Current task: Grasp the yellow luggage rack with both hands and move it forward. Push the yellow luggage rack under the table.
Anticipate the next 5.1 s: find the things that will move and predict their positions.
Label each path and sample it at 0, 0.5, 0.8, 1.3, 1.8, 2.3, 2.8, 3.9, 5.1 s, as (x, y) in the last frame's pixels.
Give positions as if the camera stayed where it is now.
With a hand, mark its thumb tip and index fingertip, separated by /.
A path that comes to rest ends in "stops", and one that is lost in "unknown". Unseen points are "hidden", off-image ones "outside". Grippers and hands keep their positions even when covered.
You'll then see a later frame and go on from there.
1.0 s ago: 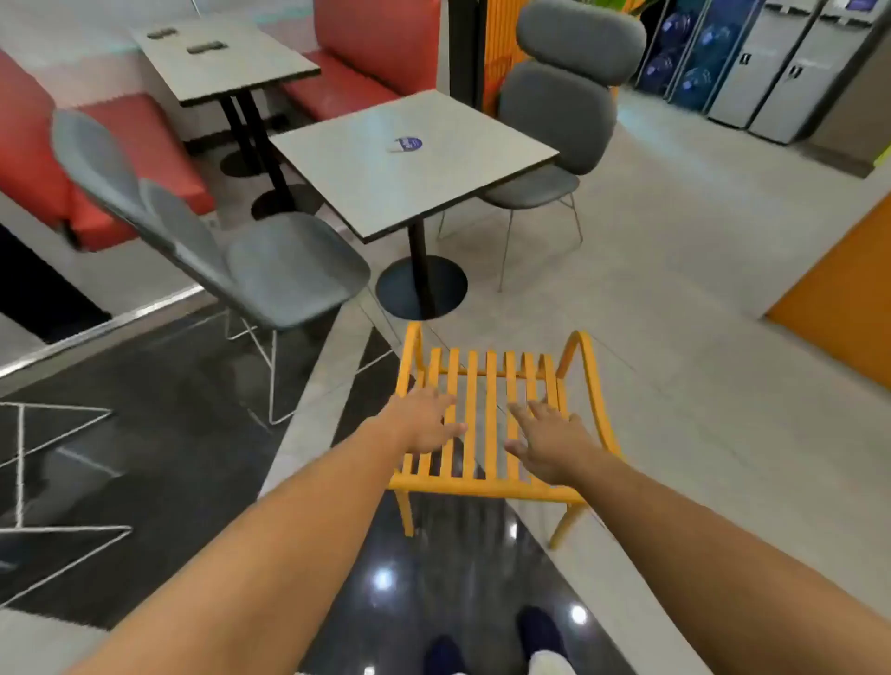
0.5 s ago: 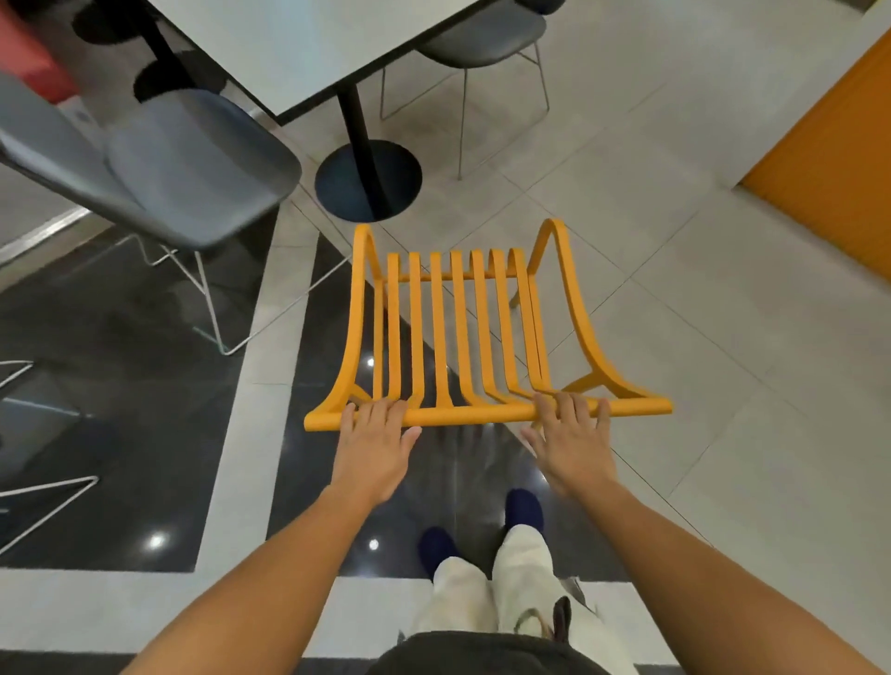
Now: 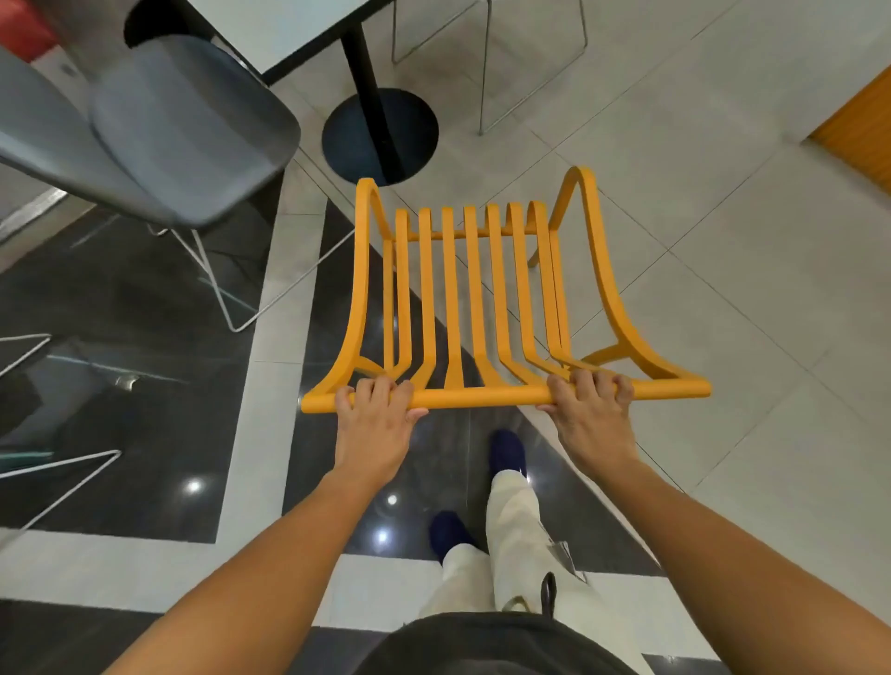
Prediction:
yellow slatted chair (luggage rack): (476, 306) (484, 202) (484, 156) (482, 98) (474, 31) outside outside outside outside
left hand: (417, 405)/(399, 390) (443, 290)/(419, 283) (451, 233)/(431, 231) (461, 171)/(438, 176) (455, 102)/(431, 114) (478, 54)/(457, 68) (517, 10)/(496, 31) (431, 46)/(410, 66) (479, 29)/(456, 56)
right hand: (547, 401)/(561, 385) (547, 276)/(571, 269) (548, 220)/(566, 213) (552, 146)/(568, 141) (535, 75)/(552, 70) (542, 9)/(554, 4) outside (502, 19)/(517, 22) outside

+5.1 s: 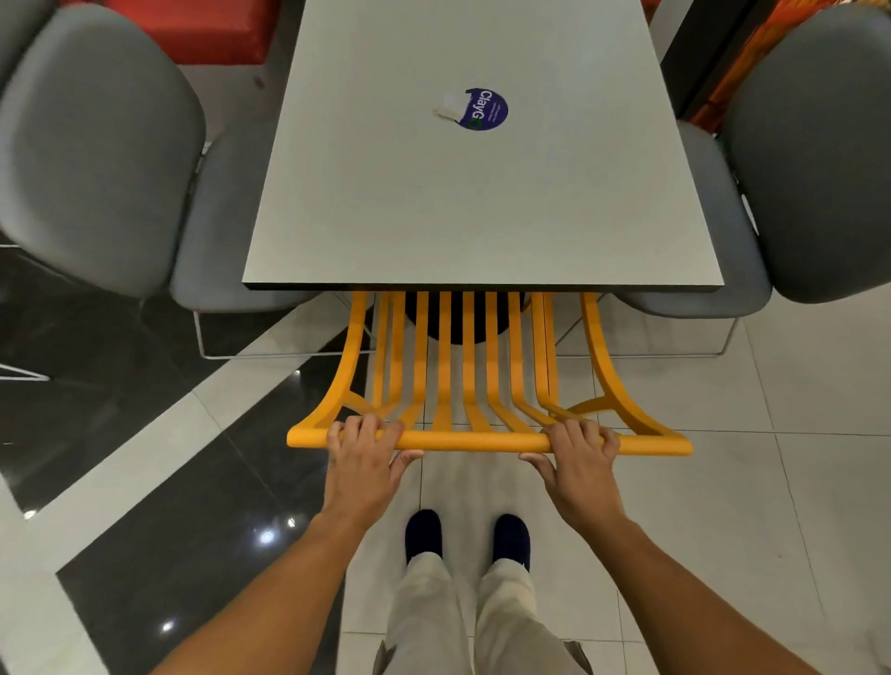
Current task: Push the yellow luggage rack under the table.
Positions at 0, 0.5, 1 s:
right hand: (527, 447)/(547, 444) (531, 447)/(552, 444) (533, 440)/(545, 421)

